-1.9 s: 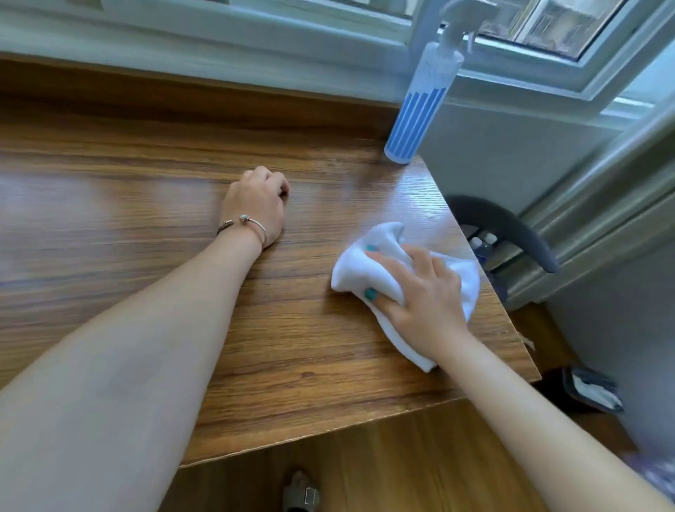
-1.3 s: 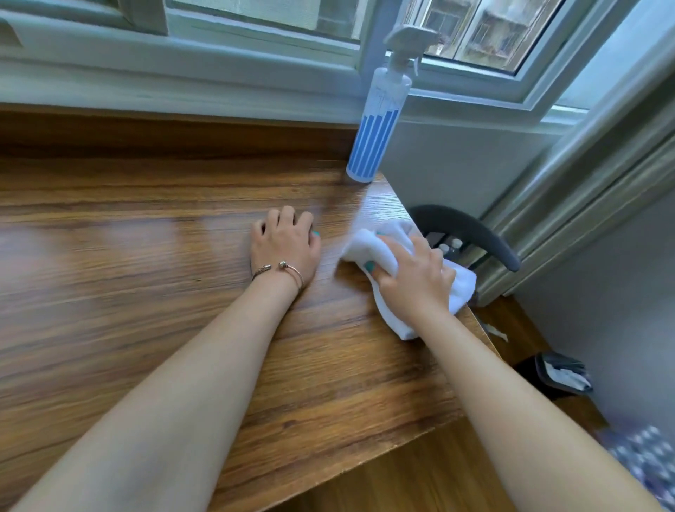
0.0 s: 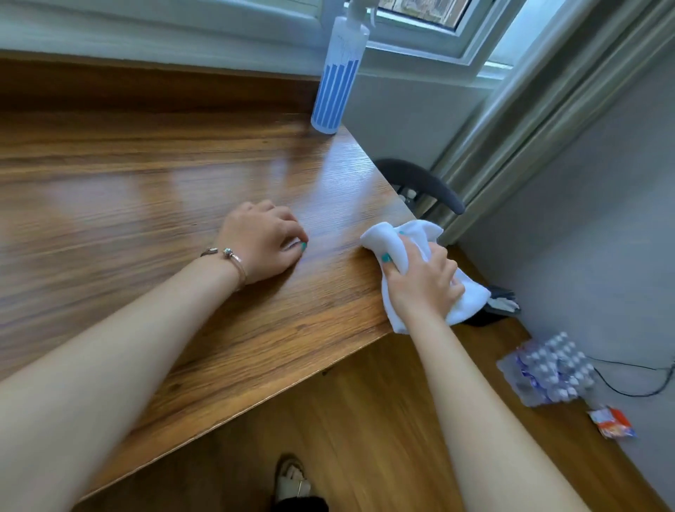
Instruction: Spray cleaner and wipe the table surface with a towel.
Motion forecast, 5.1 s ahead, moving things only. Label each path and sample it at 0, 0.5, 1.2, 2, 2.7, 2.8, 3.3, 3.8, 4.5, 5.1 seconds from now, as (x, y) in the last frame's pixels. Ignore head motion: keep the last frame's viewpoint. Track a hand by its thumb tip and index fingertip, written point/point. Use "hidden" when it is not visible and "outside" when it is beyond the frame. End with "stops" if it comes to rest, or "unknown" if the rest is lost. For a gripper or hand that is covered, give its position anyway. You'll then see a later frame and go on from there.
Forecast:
white towel: (420, 272) (289, 290) (332, 293) (160, 356) outside outside outside outside hidden hidden
left hand: (303, 243)/(303, 242) (179, 276)/(196, 255) (50, 313)/(67, 272) outside outside outside unknown
right hand: (391, 257)/(404, 236) (254, 287)/(264, 244) (293, 273)/(312, 254) (96, 336)/(149, 305) outside outside unknown

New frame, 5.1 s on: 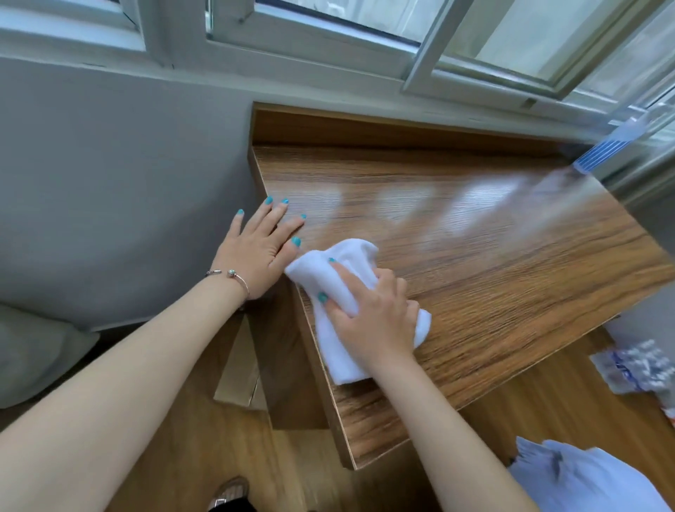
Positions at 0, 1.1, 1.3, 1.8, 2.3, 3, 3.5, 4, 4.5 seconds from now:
white towel: (354, 304) (470, 263) (522, 239) (531, 241) (538, 231) (574, 218) (583, 218) (559, 215) (586, 209)
left hand: (292, 236)/(299, 214) (411, 241)/(388, 215) (415, 244)/(407, 220) (461, 241)/(445, 217) (466, 243)/(444, 222) (525, 221)/(498, 201) (527, 219)/(500, 198) (527, 221)/(499, 201) (570, 217)/(553, 201)
right hand: (332, 296)/(341, 259) (452, 260)/(447, 233) (508, 229)/(512, 221) (515, 232)/(520, 217) (525, 226)/(528, 207) (562, 210)/(565, 202) (569, 210)/(570, 199) (549, 210)/(546, 195) (574, 205)/(577, 192)

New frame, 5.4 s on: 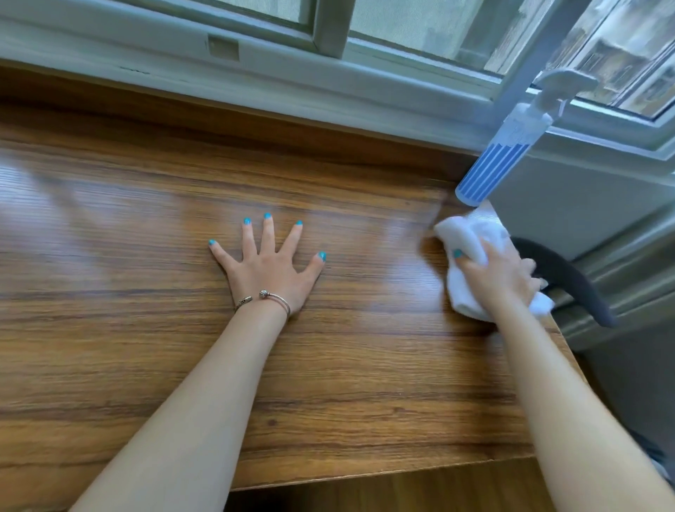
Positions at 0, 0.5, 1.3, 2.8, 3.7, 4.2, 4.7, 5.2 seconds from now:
white towel: (485, 266) (479, 284) (399, 198) (334, 190) (136, 162) (211, 189) (52, 155) (1, 146)
left hand: (322, 250)/(299, 217) (321, 247)/(297, 215) (286, 190)/(288, 165) (70, 149)/(112, 134) (37, 146)/(60, 121) outside outside outside
right hand: (463, 250)/(476, 246) (456, 267)/(458, 251) (377, 179)/(395, 172) (314, 173)/(337, 165) (108, 146)/(133, 124) (192, 162)/(225, 160) (28, 128)/(75, 125) outside/(23, 120)

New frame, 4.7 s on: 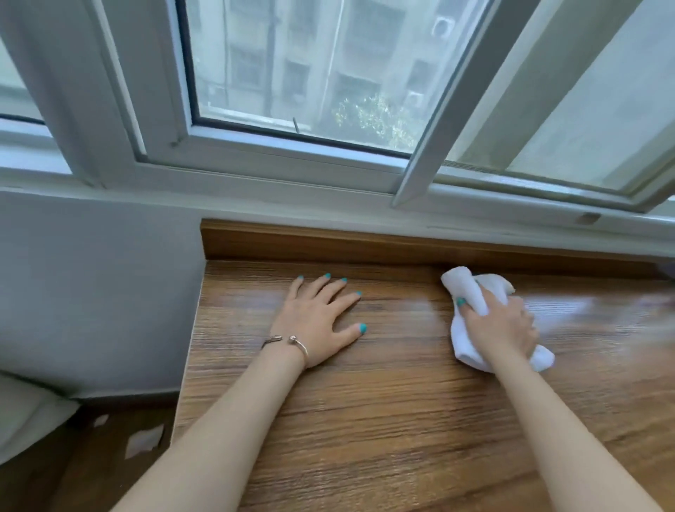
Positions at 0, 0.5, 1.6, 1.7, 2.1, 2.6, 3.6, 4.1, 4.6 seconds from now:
white towel: (489, 320) (452, 315) (278, 332) (222, 316) (269, 329) (259, 316) (276, 431) (275, 459) outside
left hand: (365, 322)/(360, 289) (339, 312)/(352, 294) (185, 240)/(221, 224) (186, 239)/(222, 224) (179, 285)/(224, 227) (180, 289)/(219, 230) (251, 436)/(300, 354) (267, 481)/(313, 369) outside/(622, 485)
right hand: (467, 298)/(481, 287) (431, 294)/(442, 286) (266, 301)/(293, 285) (207, 293)/(234, 263) (258, 303)/(284, 279) (245, 290)/(272, 270) (261, 456)/(368, 442) (297, 471)/(323, 465) outside

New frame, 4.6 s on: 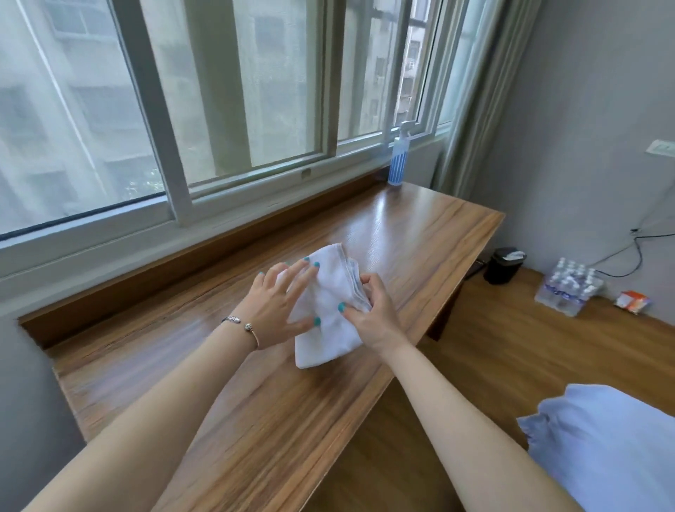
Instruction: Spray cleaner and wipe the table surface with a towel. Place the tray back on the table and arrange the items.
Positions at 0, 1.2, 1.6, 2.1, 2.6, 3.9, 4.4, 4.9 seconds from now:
white towel: (328, 305) (408, 203) (405, 196) (389, 201) (375, 208) (368, 213) (360, 208) (360, 208)
left hand: (318, 321)/(314, 267) (423, 192)/(406, 169) (430, 179)/(408, 160) (413, 180)/(393, 161) (392, 182)/(380, 174) (389, 192)/(374, 186) (433, 179)/(418, 172) (486, 197)/(479, 184)
right hand: (340, 305)/(350, 286) (437, 186)/(437, 177) (443, 168)/(433, 176) (416, 178)/(411, 188) (406, 187)/(394, 164) (392, 191)/(384, 184) (431, 183)/(425, 172) (498, 204)/(491, 195)

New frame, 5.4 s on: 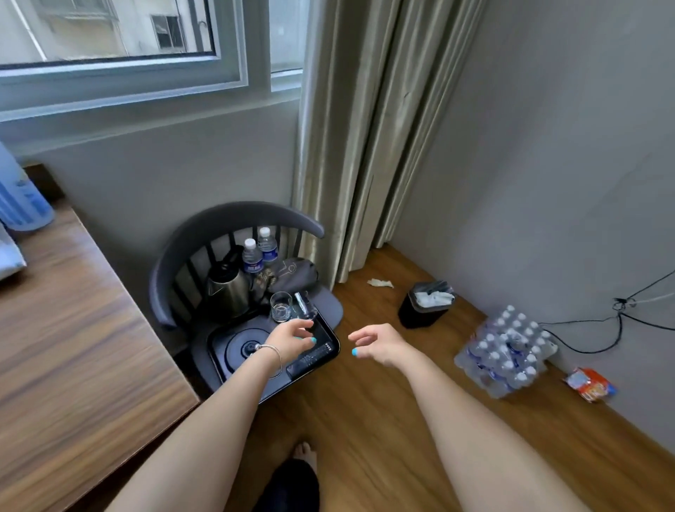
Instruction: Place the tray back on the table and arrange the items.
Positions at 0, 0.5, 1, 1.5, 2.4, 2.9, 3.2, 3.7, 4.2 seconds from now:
black tray with glasses, kettle base and remote: (272, 349) (272, 349) (272, 349) (272, 349) (275, 345) (279, 345) (285, 338) (296, 299) (324, 279)
left hand: (312, 342)/(313, 326) (300, 347)/(298, 341) (278, 364)/(272, 357) (254, 365)/(213, 354) (249, 361)/(223, 346) (256, 365)/(233, 347) (261, 359)/(237, 340) (268, 321)/(235, 299) (287, 311)/(245, 284)
right hand: (356, 358)/(350, 344) (338, 341)/(333, 335) (336, 333)/(329, 324) (308, 335)/(317, 296) (305, 339)/(310, 302) (312, 337)/(312, 298) (318, 331)/(317, 290) (328, 288)/(327, 243) (359, 266)/(344, 216)

